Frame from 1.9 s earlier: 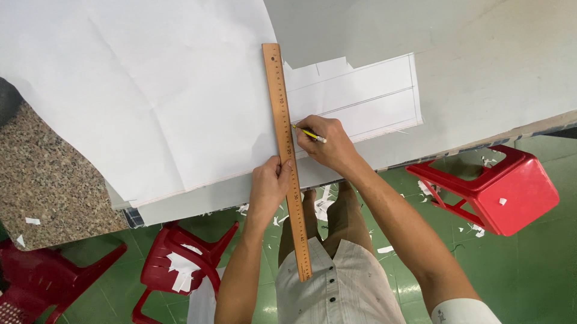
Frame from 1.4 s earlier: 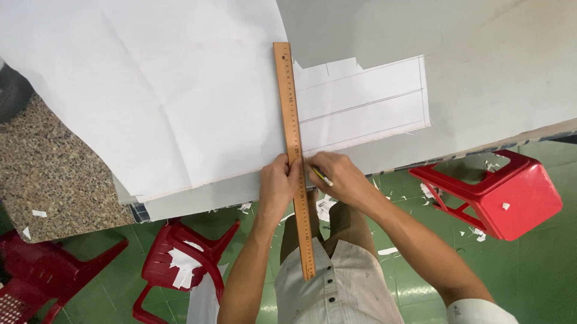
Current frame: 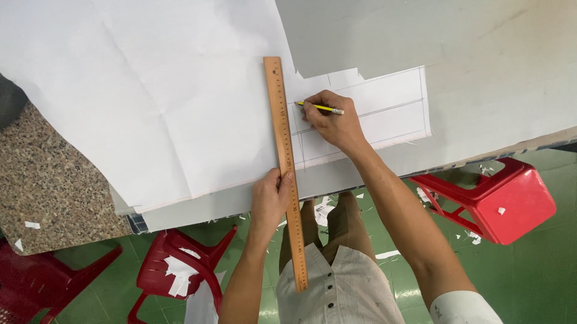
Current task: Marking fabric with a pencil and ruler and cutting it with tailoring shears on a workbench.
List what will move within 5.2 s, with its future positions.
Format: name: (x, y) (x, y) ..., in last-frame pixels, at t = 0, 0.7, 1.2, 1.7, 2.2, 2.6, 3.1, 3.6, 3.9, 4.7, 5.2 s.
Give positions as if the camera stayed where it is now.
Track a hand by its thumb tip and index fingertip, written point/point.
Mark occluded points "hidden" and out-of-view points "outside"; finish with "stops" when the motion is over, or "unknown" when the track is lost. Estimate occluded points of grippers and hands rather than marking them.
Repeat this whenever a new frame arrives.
wooden ruler: (287, 174) (289, 175) (292, 180) (282, 147) (411, 45) stops
yellow pencil: (320, 107) (309, 111) (361, 150) (576, 182) (416, 78) stops
dark tailoring shears: hidden hidden hidden hidden hidden outside (555, 97) (305, 266) (274, 265) (226, 276) (203, 286)
left hand: (291, 173)/(286, 183) (292, 174)/(286, 183) (294, 176)/(289, 183) (267, 137)/(276, 135) (353, 82)/(355, 85) (254, 193)/(245, 190) (235, 174)/(215, 162) (246, 167)/(232, 144) (243, 170)/(232, 147) (240, 168)/(233, 147) (239, 168)/(228, 147)
right hand: (306, 104)/(306, 105) (296, 107)/(297, 108) (344, 148)/(342, 144) (561, 178)/(561, 170) (410, 95)/(413, 81) (486, 48)/(483, 4) (475, 88)/(477, 69) (337, 270)/(342, 259) (307, 273)/(307, 257) (281, 256)/(289, 242) (272, 228)/(285, 232)

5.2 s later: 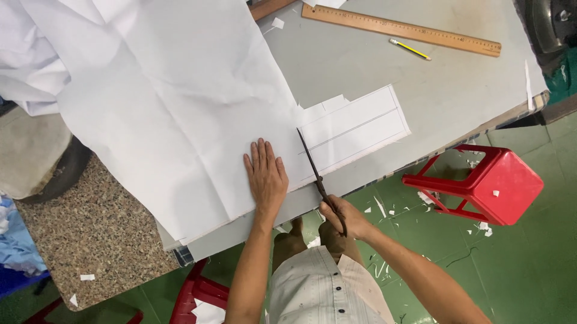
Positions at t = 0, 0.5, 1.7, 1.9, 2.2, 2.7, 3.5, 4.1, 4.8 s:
dark tailoring shears: (320, 182) (362, 164) (576, 167) (532, 158) (472, 165) (460, 185) (425, 185) (418, 178) (414, 176)
large white fabric sheet: (171, 90) (193, 98) (212, 185) stops
marked white fabric strip: hidden (364, 149) (364, 149) (342, 172) (326, 169) (323, 168) (317, 176) stops
left hand: (279, 159)/(266, 143) (262, 163)/(258, 147) (290, 168)/(272, 156) (347, 170)/(322, 162) (371, 169)/(339, 158) (363, 178)/(337, 160) (348, 164)/(321, 156) stops
right hand: (319, 205)/(328, 214) (322, 179)/(315, 200) (466, 188)/(466, 181) (463, 179)/(462, 175) (469, 181)/(472, 170) (501, 194)/(501, 183) (470, 201)/(470, 194) (463, 200)/(471, 192) (460, 196)/(460, 188)

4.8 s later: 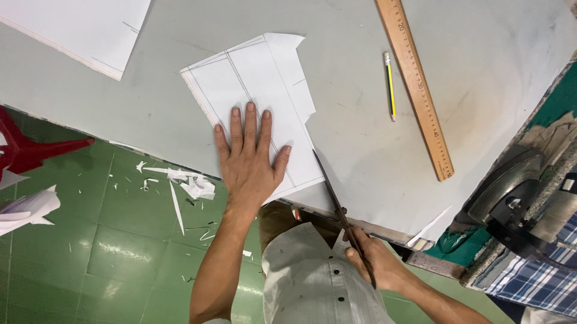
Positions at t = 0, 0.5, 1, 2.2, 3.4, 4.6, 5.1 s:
dark tailoring shears: (341, 212) (334, 192) (331, 190) (327, 162) (313, 129) (355, 223) (324, 211)
marked white fabric strip: (240, 129) (240, 129) (240, 129) (240, 129) (240, 129) (238, 108) (236, 111)
left hand: (288, 146)/(266, 113) (284, 146)/(266, 115) (283, 146)/(265, 115) (272, 92)/(266, 59) (272, 90)/(261, 54) (267, 132)/(239, 98) (261, 145)/(242, 115)
right hand: (346, 249)/(346, 239) (339, 233)/(338, 223) (334, 223)/(339, 223) (325, 193)/(332, 196) (312, 161)/(321, 165) (367, 257)/(371, 247) (330, 248)/(330, 236)

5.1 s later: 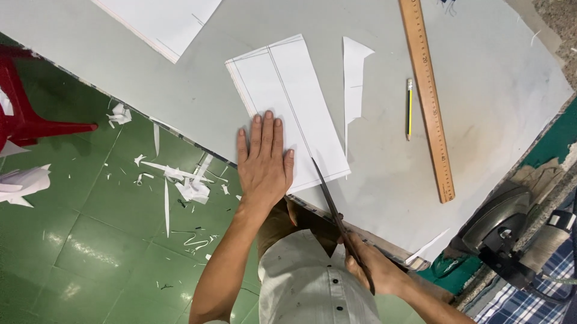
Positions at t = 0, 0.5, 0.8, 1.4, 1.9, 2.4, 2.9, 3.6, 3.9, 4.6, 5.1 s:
dark tailoring shears: (338, 219) (335, 213) (337, 213) (330, 191) (333, 189) (329, 171) (328, 165) (317, 138) (316, 134) (362, 129) (381, 162)
marked white fabric strip: (275, 121) (275, 121) (275, 121) (275, 121) (275, 121) (275, 121) (275, 121) (275, 121) (275, 121) (271, 109) (246, 64)
marked white fabric strip: hidden hidden hidden hidden hidden hidden hidden hidden hidden (305, 82) (208, 36)
left hand: (290, 149)/(276, 120) (291, 150)/(276, 120) (292, 149)/(277, 119) (293, 148)/(277, 119) (295, 148)/(277, 118) (273, 101)/(261, 71) (274, 100)/(262, 69) (275, 99)/(263, 70) (275, 100)/(263, 71) (298, 131)/(321, 90) (254, 56)/(221, 29)
right hand: (345, 254)/(340, 244) (338, 249)/(338, 238) (342, 246)/(340, 240) (335, 228)/(336, 222) (338, 220)/(340, 220) (334, 204)/(334, 202) (330, 197)/(338, 203) (318, 169)/(329, 179) (321, 163)/(329, 173) (353, 172)/(353, 163) (375, 199)/(367, 195)

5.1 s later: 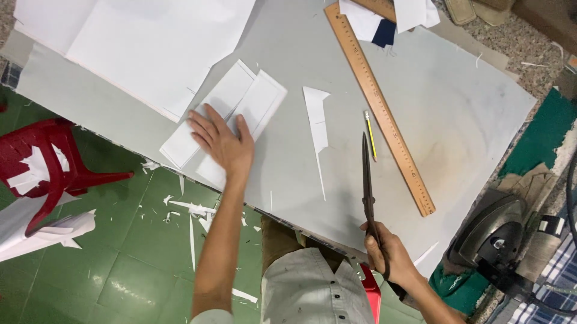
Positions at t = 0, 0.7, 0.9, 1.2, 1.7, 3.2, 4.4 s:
dark tailoring shears: (369, 201) (372, 213) (353, 226) (359, 260) (339, 251) (327, 236) (317, 213)
marked white fabric strip: (242, 129) (253, 128) (257, 142) (273, 164) (271, 153) stops
left hand: (248, 121)/(220, 104) (280, 182)/(272, 161) (287, 177)/(260, 151) (291, 192)/(275, 165) (287, 190)/(272, 165) stops
right hand: (365, 236)/(361, 232) (368, 249)/(365, 238) (355, 264)/(356, 253) (365, 297)/(370, 287) (348, 287)/(346, 281) (329, 268)/(333, 262) (320, 242)/(326, 248)

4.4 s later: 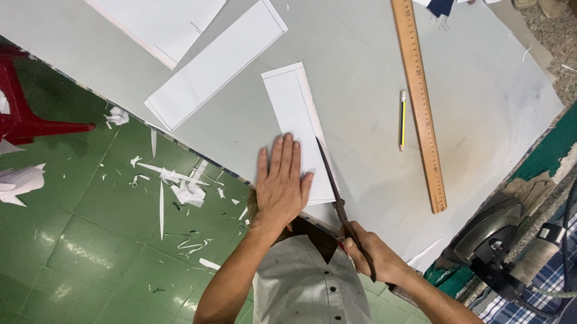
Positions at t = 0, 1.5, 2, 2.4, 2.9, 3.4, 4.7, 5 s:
dark tailoring shears: (339, 204) (338, 178) (333, 163) (334, 163) (329, 148) (370, 128) (405, 195) (389, 196)
marked white fabric strip: (216, 65) (216, 65) (216, 65) (216, 65) (216, 65) (216, 65) (216, 65) (225, 93)
thin white fabric trimming: hidden hidden hidden hidden (319, 114) (364, 119) (353, 155) (353, 155)
left hand: (311, 172)/(295, 142) (299, 126)/(291, 93) (300, 125)/(291, 92) (300, 124)/(291, 93) (300, 125)/(290, 93) (290, 128)/(279, 98) (330, 184)/(324, 154) (239, 134)/(204, 111)
right hand: (344, 238)/(343, 242) (343, 212)/(341, 210) (334, 195)/(339, 195) (335, 196)/(341, 202) (331, 179)/(336, 183) (358, 161)/(357, 170) (389, 234)/(385, 222) (378, 232)/(378, 219)

